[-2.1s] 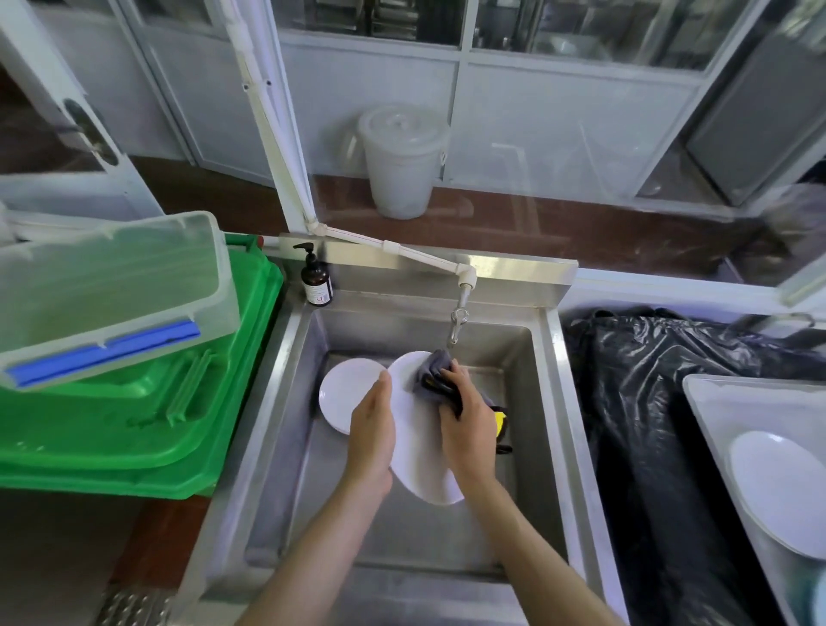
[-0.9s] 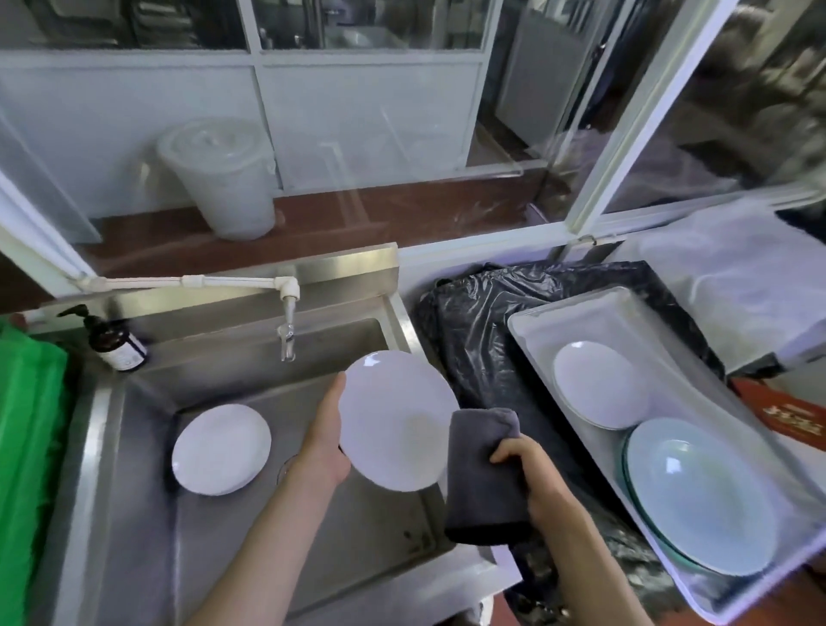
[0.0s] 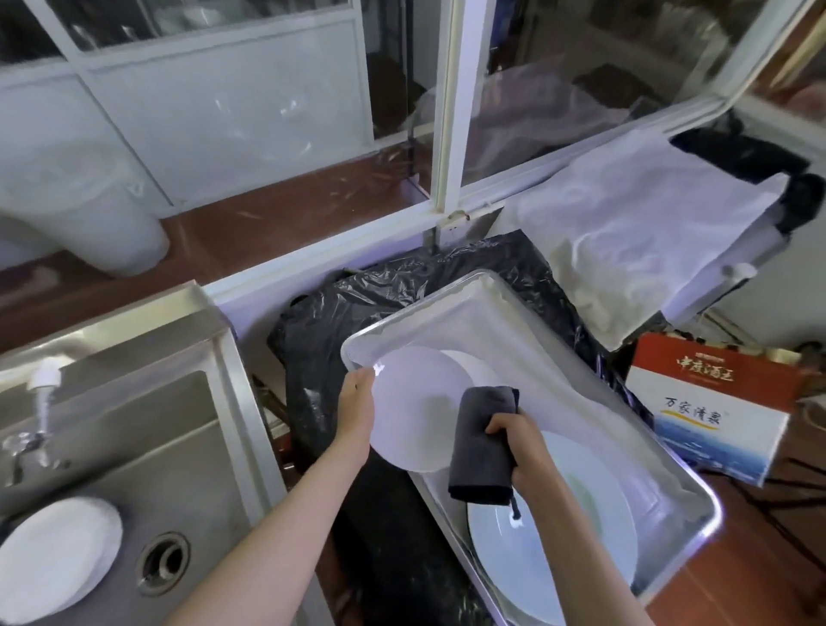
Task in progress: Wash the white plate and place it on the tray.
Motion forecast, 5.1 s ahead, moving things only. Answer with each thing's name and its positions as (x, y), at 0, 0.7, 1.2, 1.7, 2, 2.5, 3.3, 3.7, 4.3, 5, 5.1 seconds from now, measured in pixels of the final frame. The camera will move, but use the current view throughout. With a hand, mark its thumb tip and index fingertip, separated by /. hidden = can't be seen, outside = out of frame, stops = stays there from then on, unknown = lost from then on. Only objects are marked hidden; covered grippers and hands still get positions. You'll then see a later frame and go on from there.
white plate: (421, 408) (452, 404) stops
white plate: (52, 559) (52, 559) (52, 559) (52, 559) (52, 559) (52, 559) (52, 567) (29, 573) outside outside outside
dark gray and yellow cloth: (484, 444) (493, 429) (431, 428) (175, 524) (78, 599) (112, 606) (130, 601) (123, 603) outside outside outside
left hand: (373, 373)/(379, 373) (421, 377)/(408, 364) (390, 398)/(395, 392) (146, 500)/(168, 514) (50, 575)/(49, 608) (38, 620)/outside (22, 624)/(26, 617) outside outside outside outside
right hand: (490, 435)/(483, 418) (499, 416)/(497, 410) (435, 419)/(437, 397) (178, 510)/(176, 493) (80, 572)/(95, 552) (108, 585)/(122, 565) (127, 579)/(142, 560) (117, 581)/(142, 557) (114, 613)/(141, 589) outside/(147, 609) outside/(145, 612)

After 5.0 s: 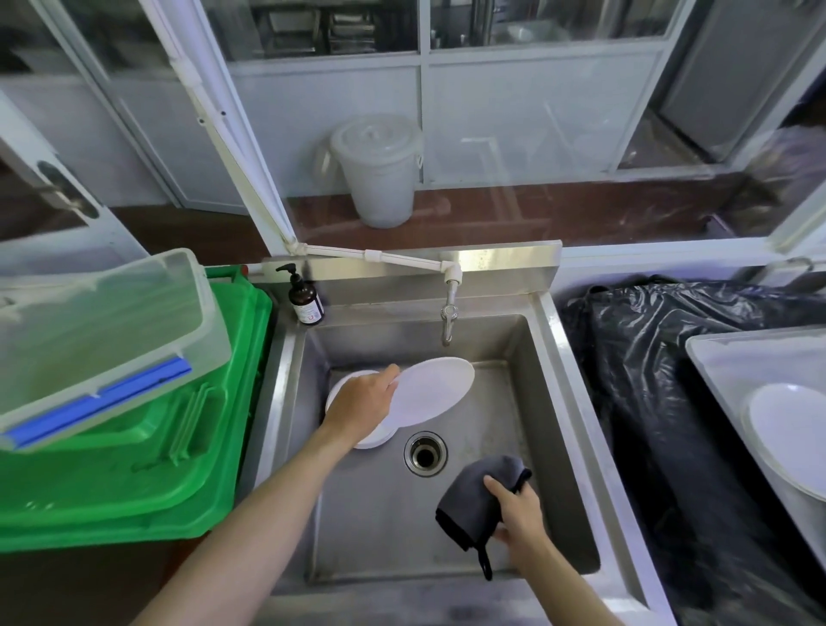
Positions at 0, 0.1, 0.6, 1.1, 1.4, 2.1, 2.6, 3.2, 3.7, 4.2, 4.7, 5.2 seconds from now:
white plate: (423, 392) (428, 396) (431, 402) (420, 441) (447, 478) (468, 453) (458, 428) (412, 407) (423, 410) (459, 445) (446, 437) (428, 415)
dark gray and yellow cloth: (479, 502) (479, 502) (483, 516) (494, 460) (455, 435) (442, 421) (422, 399) (427, 476) (459, 462) (438, 420) (431, 402) (398, 468)
left hand: (390, 381)/(386, 385) (394, 381)/(390, 385) (397, 386)/(400, 387) (375, 398)/(382, 418) (395, 420)/(421, 416) (402, 397)/(432, 394) (387, 381)/(415, 370) (343, 364)/(369, 365) (355, 362)/(387, 369) (394, 382)/(423, 393) (379, 377)/(406, 397) (354, 379)/(394, 398)
right hand: (484, 483)/(495, 478) (486, 484)/(495, 478) (489, 496)/(499, 491) (488, 439)/(495, 444) (438, 406)/(450, 392) (423, 375)/(445, 389) (411, 354)/(430, 371) (404, 450)/(414, 439) (443, 429)/(463, 435) (418, 383)/(444, 389) (416, 363)/(435, 373) (381, 423)/(400, 441)

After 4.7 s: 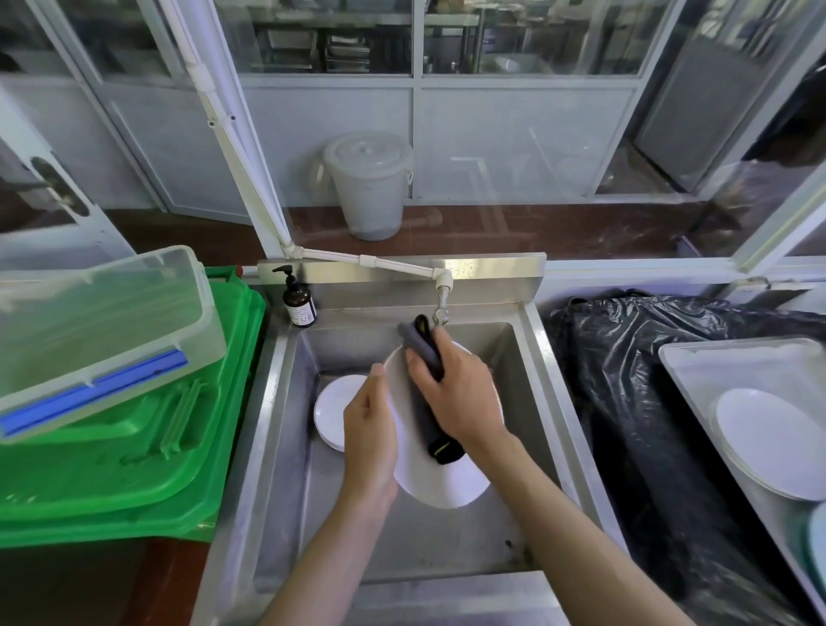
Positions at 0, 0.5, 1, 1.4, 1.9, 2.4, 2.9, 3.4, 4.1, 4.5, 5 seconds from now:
white plate: (441, 425) (424, 405) (408, 414) (408, 412) (403, 408) (399, 425) (386, 432) (395, 462) (406, 453) (410, 455) (417, 448)
dark gray and yellow cloth: (429, 390) (398, 449) (427, 441) (440, 405) (445, 423) (458, 473) (470, 424) (430, 410) (452, 399) (449, 411) (466, 397)
left hand: (380, 365)/(406, 384) (356, 367)/(394, 385) (352, 361)/(383, 374) (359, 358)/(384, 397) (440, 399)/(403, 345) (375, 387)/(360, 383) (400, 413)/(389, 387) (435, 432)/(424, 390) (453, 425)/(433, 351) (450, 425)/(424, 349) (429, 431)/(422, 397)
right hand: (415, 353)/(433, 363) (383, 407)/(400, 425) (410, 420)/(418, 402) (434, 380)/(440, 386) (438, 371)/(417, 378) (463, 403)/(449, 405) (460, 385)/(473, 400) (415, 377)/(442, 393) (443, 366)/(463, 393) (445, 365)/(453, 393) (456, 352)/(451, 356)

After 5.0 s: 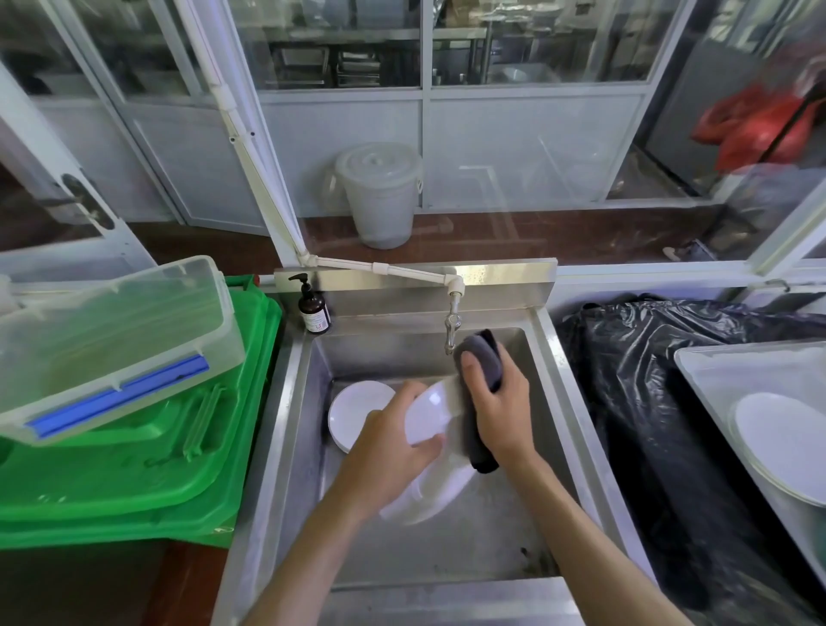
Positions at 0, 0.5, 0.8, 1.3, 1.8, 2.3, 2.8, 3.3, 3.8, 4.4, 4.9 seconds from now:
white plate: (432, 449) (439, 447) (437, 446) (431, 439) (426, 457) (425, 468) (414, 435) (407, 408) (404, 413) (398, 395) (401, 398)
dark gray and yellow cloth: (480, 399) (485, 397) (495, 400) (490, 396) (462, 396) (461, 407) (486, 422) (427, 459) (422, 458) (425, 429) (440, 466)
left hand: (444, 433)/(437, 399) (454, 441)/(439, 423) (461, 434)/(438, 415) (455, 425)/(436, 407) (457, 430)/(445, 409) (447, 420)/(423, 438) (395, 386)/(392, 387) (380, 370)/(394, 375) (376, 386)/(394, 393) (388, 373)/(392, 412) (437, 419)/(434, 397)
right hand: (469, 355)/(465, 359) (471, 367)/(470, 371) (482, 353)/(477, 357) (480, 352)/(475, 355) (449, 372)/(455, 378) (444, 371)/(457, 383) (482, 377)/(487, 395) (414, 416)/(420, 418) (409, 422)/(416, 415) (426, 381)/(423, 384) (449, 389)/(436, 396)

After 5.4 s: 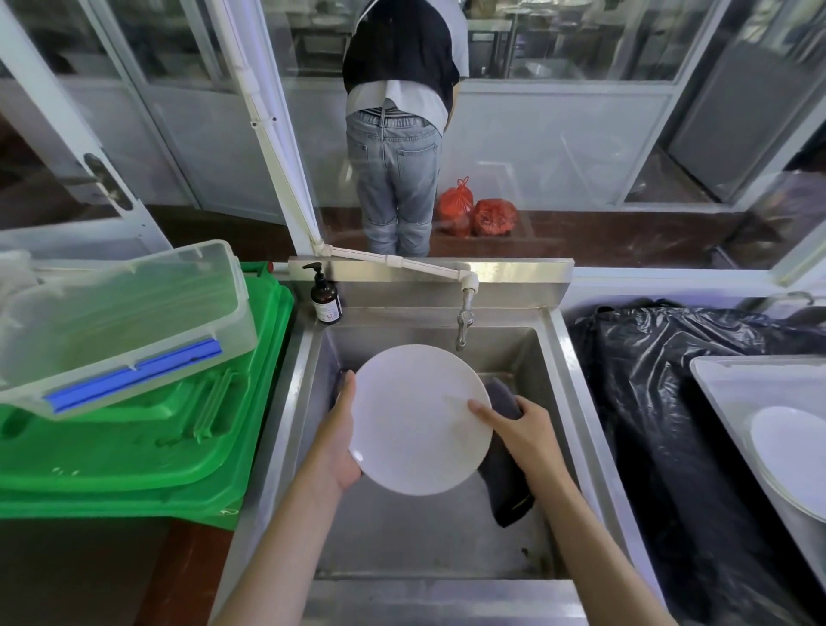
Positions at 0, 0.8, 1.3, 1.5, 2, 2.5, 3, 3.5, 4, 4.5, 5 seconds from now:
white plate: (419, 419) (426, 414) (471, 438) (476, 433) (562, 438) (714, 461) (807, 481) (796, 461) (790, 462) (806, 460) (806, 460)
dark gray and yellow cloth: (505, 453) (454, 455) (467, 396) (474, 431) (676, 510) outside outside outside outside (791, 455) (529, 433)
left hand: (351, 372)/(387, 380) (380, 357)/(391, 374) (422, 374)/(443, 389) (429, 374)/(466, 411) (541, 371)/(551, 384) (699, 400)/(714, 413) (823, 434)/(806, 443) (800, 418)/(767, 404) (799, 428)/(762, 408) (779, 414)/(782, 446) (511, 399)/(510, 420)
right hand: (470, 403)/(488, 415) (435, 473)/(436, 437) (459, 406)/(441, 368) (459, 453)/(437, 417) (667, 481)/(656, 475) outside outside outside outside (801, 426)/(795, 437) (526, 424)/(527, 408)

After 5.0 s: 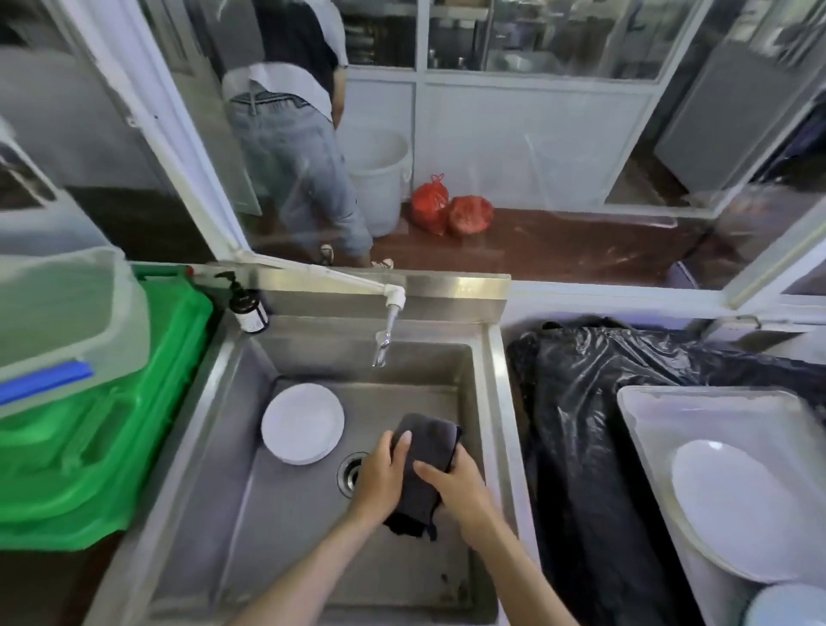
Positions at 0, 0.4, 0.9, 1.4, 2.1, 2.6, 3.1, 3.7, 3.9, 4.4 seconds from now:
white plate: (302, 422) (302, 422) (302, 422) (300, 423) (293, 441) (306, 423) (330, 423) (338, 420) (338, 421) (325, 433)
dark gray and yellow cloth: (421, 472) (350, 487) (361, 491) (378, 498) (392, 511) (405, 533) (378, 561) (386, 546) (387, 546) (384, 530)
left hand: (406, 435)/(405, 456) (322, 450)/(331, 466) (277, 450)/(281, 463) (278, 449)/(281, 461) (271, 469)/(272, 466) (269, 438)/(268, 443) (292, 408)/(284, 420) (307, 403)/(298, 407) (304, 406)/(296, 410) (283, 421)/(288, 418)
right hand: (418, 464)/(425, 443) (351, 480)/(363, 462) (360, 489)/(370, 473) (375, 493)/(386, 478) (389, 504)/(400, 489) (406, 525)/(418, 515) (380, 547)/(396, 537) (384, 536)/(401, 526) (384, 537)/(400, 530) (390, 507)/(402, 500)

